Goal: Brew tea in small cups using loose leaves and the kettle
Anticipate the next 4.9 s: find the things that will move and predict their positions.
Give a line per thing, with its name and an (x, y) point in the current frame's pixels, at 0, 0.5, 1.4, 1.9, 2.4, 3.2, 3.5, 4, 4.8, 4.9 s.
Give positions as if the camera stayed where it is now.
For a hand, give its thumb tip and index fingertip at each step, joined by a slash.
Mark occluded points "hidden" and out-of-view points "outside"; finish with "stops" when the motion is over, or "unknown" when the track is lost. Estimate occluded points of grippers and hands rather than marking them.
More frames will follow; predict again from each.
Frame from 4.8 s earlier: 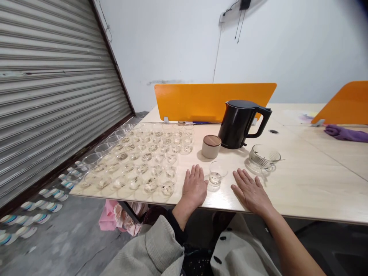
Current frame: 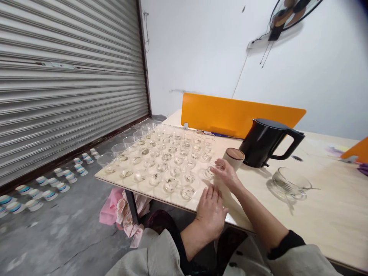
small clear plastic cup with tea: (212, 172) (207, 162) stops
left hand: (229, 208)/(221, 190) (230, 209)/(220, 191) (230, 217)/(226, 198) (216, 242)/(223, 219) (176, 176)/(179, 170) (188, 180)/(187, 166) (187, 179)/(186, 167) (185, 178)/(184, 163) (229, 218)/(232, 207) (228, 212)/(230, 202)
right hand: (211, 167)/(216, 162) (205, 163)/(209, 160) (238, 201)/(240, 189) (235, 204)/(236, 190) (232, 207)/(232, 191) (231, 211)/(229, 196) stops

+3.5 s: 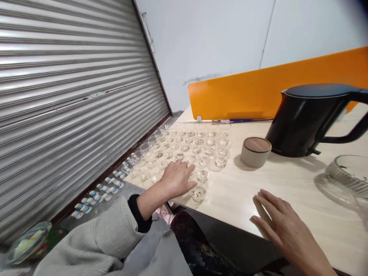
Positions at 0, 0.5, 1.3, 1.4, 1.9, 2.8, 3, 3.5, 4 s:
left hand: (195, 182)/(194, 169) (192, 181)/(191, 164) (249, 228)/(253, 214) (248, 220)/(252, 207) (248, 216)/(247, 198) stops
right hand: (254, 217)/(251, 199) (254, 217)/(253, 200) (254, 216)/(253, 199) (254, 216)/(253, 198) (255, 216)/(253, 199) (256, 217)/(253, 200) (255, 217)/(253, 201) (255, 217)/(254, 200) (258, 169)/(274, 151)

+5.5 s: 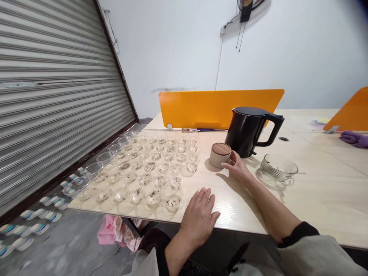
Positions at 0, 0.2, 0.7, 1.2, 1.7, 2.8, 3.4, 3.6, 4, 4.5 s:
right hand: (220, 163)/(226, 149) (224, 169)/(231, 158) (233, 198)/(236, 178) (232, 198)/(235, 178) (231, 199)/(234, 179) (231, 199)/(233, 179) (230, 200)/(231, 182) stops

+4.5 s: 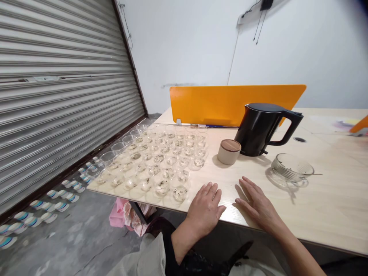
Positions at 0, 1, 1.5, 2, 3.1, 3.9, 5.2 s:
left hand: (225, 207)/(222, 190) (225, 207)/(222, 191) (223, 207)/(222, 192) (224, 207)/(221, 191) (225, 207)/(222, 191) (225, 207)/(221, 190) (207, 227)/(210, 213)
right hand: (238, 197)/(238, 180) (238, 197)/(238, 180) (238, 198)/(237, 181) (236, 171)/(243, 157) (225, 154)/(234, 143) (226, 155)/(236, 144) (224, 189)/(227, 177)

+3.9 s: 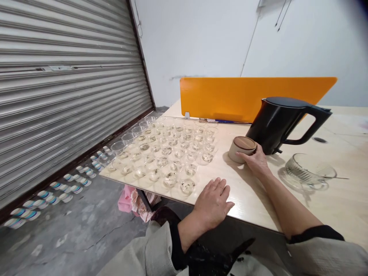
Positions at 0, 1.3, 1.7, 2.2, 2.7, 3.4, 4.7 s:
left hand: (234, 204)/(230, 187) (215, 222)/(219, 209) (212, 216)/(217, 204) (211, 216)/(217, 204) (211, 217)/(217, 206) (170, 186)/(177, 174) (167, 181)/(171, 166)
right hand: (236, 152)/(249, 141) (234, 186)/(237, 174) (218, 186)/(217, 175) (216, 189)/(215, 178) stops

